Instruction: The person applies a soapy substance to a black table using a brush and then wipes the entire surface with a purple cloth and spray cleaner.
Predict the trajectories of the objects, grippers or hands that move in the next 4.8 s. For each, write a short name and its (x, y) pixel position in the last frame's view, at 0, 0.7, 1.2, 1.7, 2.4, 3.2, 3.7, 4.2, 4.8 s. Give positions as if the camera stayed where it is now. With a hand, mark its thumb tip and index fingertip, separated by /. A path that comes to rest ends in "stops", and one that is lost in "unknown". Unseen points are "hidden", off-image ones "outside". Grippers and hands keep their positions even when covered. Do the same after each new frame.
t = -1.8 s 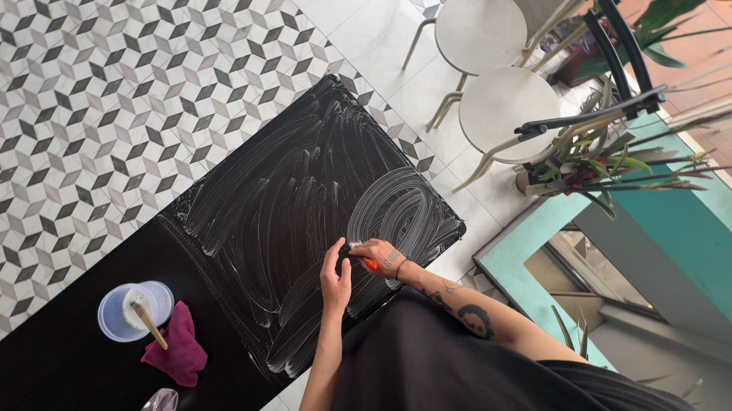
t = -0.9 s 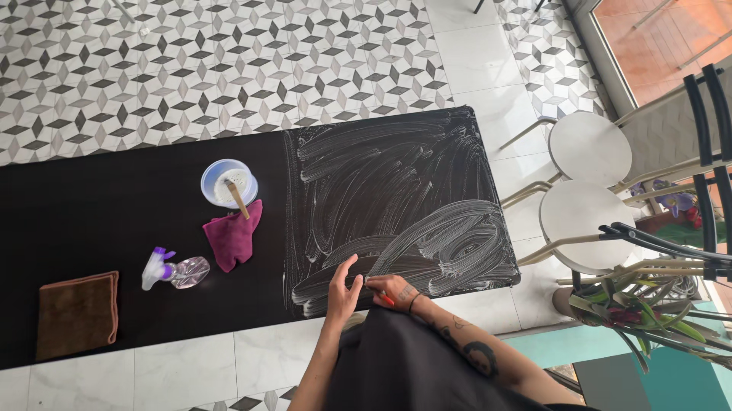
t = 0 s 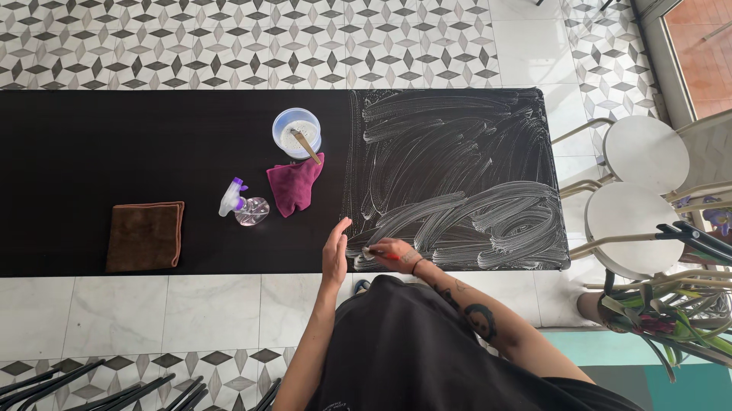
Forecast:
red-handled paintbrush: (384, 255) (376, 241) (476, 197) (520, 160) (487, 161) (486, 131) (470, 190) (538, 90) (530, 193)
left hand: (342, 234)/(346, 218) (337, 242)/(344, 227) (388, 210)/(394, 202) (434, 179)/(438, 175) (443, 154)/(446, 151) (440, 150)/(441, 146) (438, 152)/(439, 148) (440, 152)/(439, 150) (444, 157)/(445, 151)
right hand: (377, 258)/(371, 249) (371, 238)/(363, 228) (472, 196)/(473, 182) (514, 157)/(516, 146) (480, 162)/(476, 158) (479, 128)/(472, 120) (469, 193)/(459, 184) (536, 86)/(531, 78) (521, 193)/(514, 186)

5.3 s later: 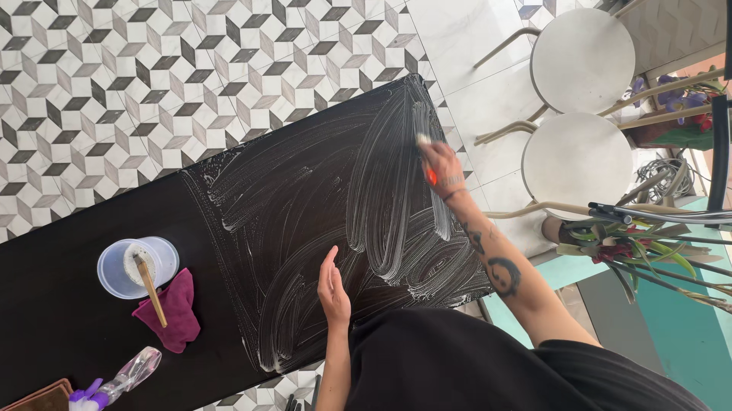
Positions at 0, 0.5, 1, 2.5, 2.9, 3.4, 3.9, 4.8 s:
red-handled paintbrush: (428, 162) (430, 199) (320, 227) (346, 177) (340, 156) (262, 178) (302, 316) (293, 330)
left hand: (334, 269)/(336, 251) (346, 267)/(347, 250) (335, 274)/(332, 257) (261, 291)/(259, 273) (242, 295)/(242, 276) (244, 316)/(245, 298) (236, 321)/(236, 303) (234, 326)/(233, 308)
right hand: (424, 157)/(421, 145) (425, 193)/(421, 180) (318, 232)/(305, 223) (337, 175)/(336, 166) (332, 152)/(332, 142) (255, 180)/(250, 172) (296, 324)/(288, 320) (287, 330)/(276, 330)

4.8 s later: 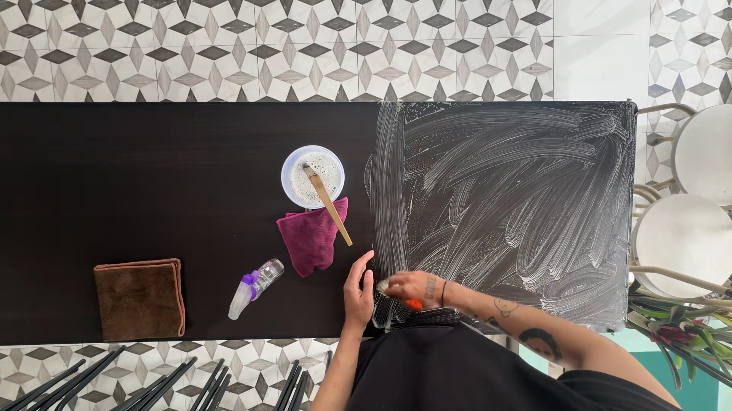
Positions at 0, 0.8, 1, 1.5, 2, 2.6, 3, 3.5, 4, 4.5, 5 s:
red-handled paintbrush: (401, 297) (420, 288) (426, 308) (512, 260) (411, 278) (382, 186) (359, 172) (355, 177) (327, 184) (240, 202) (211, 201)
plastic bowl of soapy water: (312, 176) (312, 176) (312, 176) (312, 176) (312, 176) (312, 176) (328, 179) (328, 174) (304, 177) (216, 198) (201, 188)
wooden-handled brush: (328, 204) (328, 204) (328, 204) (328, 204) (328, 204) (328, 204) (340, 203) (339, 198) (316, 205) (227, 229) (210, 219)
clear spray bottle with purple nozzle: (256, 284) (256, 284) (256, 284) (256, 284) (256, 284) (256, 284) (256, 284) (208, 293) (210, 293) (116, 240) (103, 228)
left hand: (368, 271)/(370, 254) (356, 272)/(355, 256) (348, 272)/(346, 258) (363, 335)/(360, 319) (350, 321)/(345, 306) (330, 250)/(327, 238) (305, 266)/(311, 254) (287, 268)/(275, 232) (239, 299)/(239, 261) (146, 240)/(135, 204) (167, 219)/(155, 202)
right hand: (396, 294)/(384, 290) (414, 287)/(404, 274) (422, 305)/(409, 294) (502, 247)/(506, 245) (404, 271)/(398, 265) (379, 185)/(378, 179) (351, 176)/(353, 172) (349, 181)/(352, 172) (322, 187)/(325, 180) (227, 207)/(234, 201) (198, 200)/(204, 192)

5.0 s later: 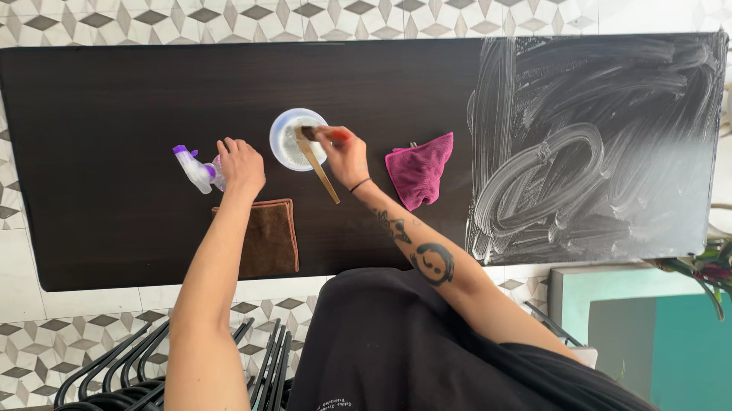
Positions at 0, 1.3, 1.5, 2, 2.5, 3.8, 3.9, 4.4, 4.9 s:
red-handled paintbrush: (327, 135) (433, 105) (514, 50) (457, 200) (438, 43) (467, 206) (468, 142) (444, 151) (498, 75)
purple cloth: (419, 170) (337, 173) (331, 185) stops
left hand: (254, 169)/(242, 151) (353, 180)/(335, 165) (344, 188)/(325, 175) stops
right hand: (318, 133)/(318, 127) (433, 109)/(427, 102) (511, 46)/(510, 43) (458, 208)/(446, 204) (436, 52)/(427, 42) (481, 212)/(460, 205) (468, 157)/(472, 147) (455, 160)/(445, 155) (495, 78)/(486, 68)

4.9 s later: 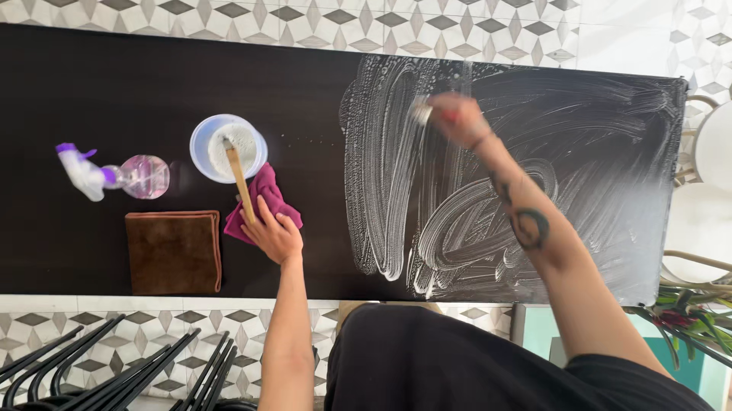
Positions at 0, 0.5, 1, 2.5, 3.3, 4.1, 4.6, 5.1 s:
red-handled paintbrush: (438, 114) (413, 303) (475, 288) (373, 291) (354, 231) (347, 155) (355, 160) (386, 65)
left hand: (277, 214)/(258, 197) (278, 222)/(259, 206) (298, 337)/(284, 319) (324, 304)/(301, 280) (323, 304)/(300, 283) (318, 293)/(299, 269) (308, 281)/(298, 255) (302, 271)/(298, 263)
right hand: (436, 117)/(426, 106) (408, 308)/(403, 299) (466, 285)/(468, 281) (371, 295)/(361, 286) (357, 236)/(342, 227) (356, 165)/(337, 151) (365, 176)/(364, 173) (386, 72)/(377, 59)

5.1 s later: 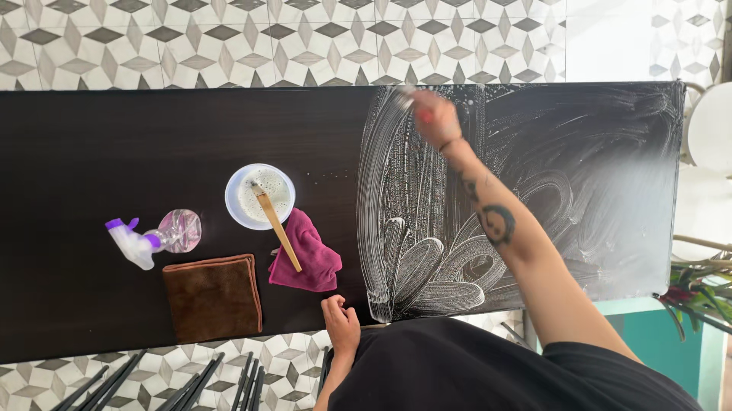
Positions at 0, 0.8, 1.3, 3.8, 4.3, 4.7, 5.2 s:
red-handled paintbrush: (417, 106) (478, 104) (456, 233) (454, 269) (541, 231) (527, 201) (595, 171)
left hand: (348, 308)/(342, 300) (348, 302)/(341, 304) (381, 286)/(374, 276) (420, 275)/(420, 253) (433, 274)/(431, 254) (474, 268)/(469, 248) (508, 263)/(504, 243)
right hand: (418, 112)/(409, 101) (470, 106)/(466, 102) (464, 239)/(453, 234) (451, 276)/(449, 257) (537, 232)/(540, 219) (522, 202)/(520, 186) (589, 170)/(591, 161)

